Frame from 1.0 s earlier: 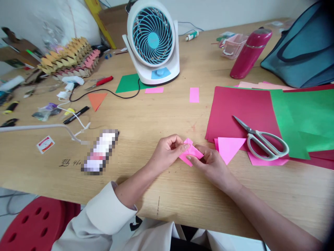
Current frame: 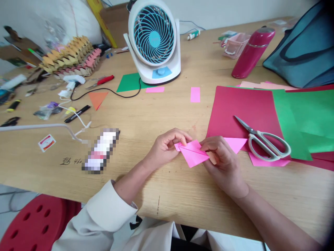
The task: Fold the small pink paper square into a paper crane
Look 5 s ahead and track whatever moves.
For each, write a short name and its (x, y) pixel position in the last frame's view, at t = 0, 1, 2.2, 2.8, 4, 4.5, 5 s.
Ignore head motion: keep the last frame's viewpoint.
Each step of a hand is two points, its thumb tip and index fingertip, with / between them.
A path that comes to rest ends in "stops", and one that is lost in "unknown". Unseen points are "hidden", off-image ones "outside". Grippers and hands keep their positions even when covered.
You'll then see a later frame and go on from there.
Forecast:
small pink origami piece: (193, 153) (194, 151) (192, 164) (196, 171) stops
left hand: (190, 147)/(186, 148) (188, 150)/(190, 142) (190, 160)/(193, 162) (191, 177)/(192, 175) (191, 178)/(196, 176) (193, 179)/(204, 179) (192, 178)/(198, 178)
right hand: (203, 153)/(202, 152) (202, 153)/(197, 152) (200, 171)/(196, 169) (198, 177)/(197, 175) (207, 182)/(203, 181) (207, 181)/(204, 180) (207, 178)/(204, 181)

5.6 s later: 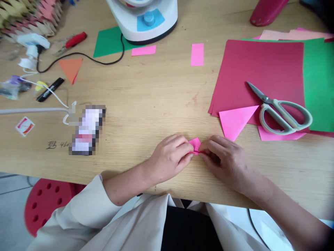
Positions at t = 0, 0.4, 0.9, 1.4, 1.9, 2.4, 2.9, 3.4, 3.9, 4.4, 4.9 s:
left hand: (193, 152)/(191, 155) (190, 149)/(194, 147) (185, 165)/(198, 158) (185, 165)/(197, 157) (182, 166)/(192, 156) (180, 167)/(189, 156) (186, 167)/(192, 151) (189, 161)/(192, 150) (186, 153)/(193, 146) (186, 150)/(191, 146) (187, 152)/(189, 151)
right hand: (204, 152)/(203, 156) (205, 151)/(203, 155) (202, 150)/(200, 154) (215, 165)/(202, 158) (219, 167)/(207, 161) (218, 167)/(207, 160) (211, 170)/(198, 165) (214, 158)/(202, 154) (208, 157)/(194, 153) (206, 152)/(194, 149) (200, 154)/(197, 152)

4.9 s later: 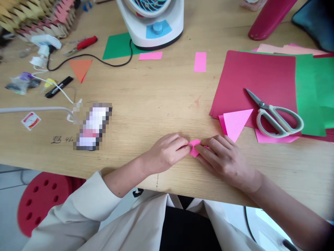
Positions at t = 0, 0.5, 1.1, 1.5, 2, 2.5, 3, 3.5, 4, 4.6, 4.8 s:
left hand: (189, 150)/(190, 150) (186, 152)/(190, 152) (186, 148)/(189, 151) (187, 147)/(192, 150) (189, 148)/(188, 152) (177, 147)/(187, 146) (173, 156)/(185, 151) (177, 159)/(188, 151) (186, 178)/(194, 149) (189, 184)/(195, 149) (189, 184)/(195, 149)
right hand: (201, 153)/(198, 151) (198, 156)/(196, 157) (200, 151)/(199, 154) (199, 151)/(195, 149) (199, 153)/(194, 151) (209, 159)/(194, 153) (208, 158)/(195, 151) (207, 159)/(195, 151) (209, 160)/(196, 150) (213, 165)/(197, 155) (214, 167)/(197, 157)

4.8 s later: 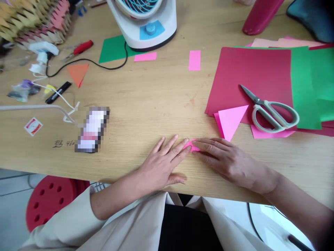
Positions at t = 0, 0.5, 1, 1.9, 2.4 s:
larger folded pink paper triangle: (229, 121) (229, 121) (229, 121) (229, 121) (217, 121)
left hand: (187, 182)/(191, 148) (188, 182)/(190, 146) (190, 181)/(189, 146) (189, 164)/(188, 151) (188, 150)/(191, 145)
right hand: (210, 165)/(193, 155) (210, 163)/(194, 153) (198, 174)/(191, 150) (197, 170)/(193, 149) (211, 153)/(212, 134)

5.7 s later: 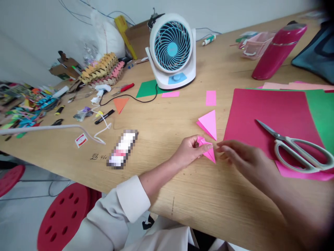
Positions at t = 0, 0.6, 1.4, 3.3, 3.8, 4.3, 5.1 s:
left hand: (214, 145)/(202, 149) (220, 152)/(207, 153) (218, 151)/(203, 152) (212, 148)/(203, 151) (215, 152)/(208, 153) (215, 154)/(210, 156) (209, 150)/(211, 151)
right hand: (219, 150)/(217, 155) (205, 159)/(205, 170) (206, 166)/(211, 173) unknown

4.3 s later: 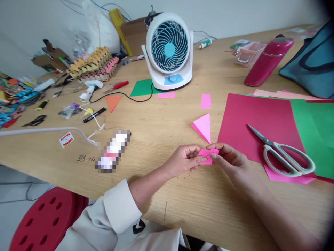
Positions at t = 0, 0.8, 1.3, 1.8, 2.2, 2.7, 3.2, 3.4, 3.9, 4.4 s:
small pink origami piece: (208, 156) (208, 153) (204, 153) (200, 155) (199, 155) (198, 155) (198, 154) (199, 153) (200, 153) (200, 155)
left hand: (210, 158)/(204, 160) (203, 155)/(206, 155) (202, 151)/(201, 149) (205, 154)/(203, 159) (202, 159)/(201, 159) (200, 161)/(200, 159) (204, 156)/(201, 157) (204, 155)/(200, 154) (205, 157)/(203, 157) (207, 159)/(203, 158)
right hand: (210, 154)/(208, 152) (213, 148)/(208, 152) (208, 155)/(207, 150) (205, 157)/(207, 155) stops

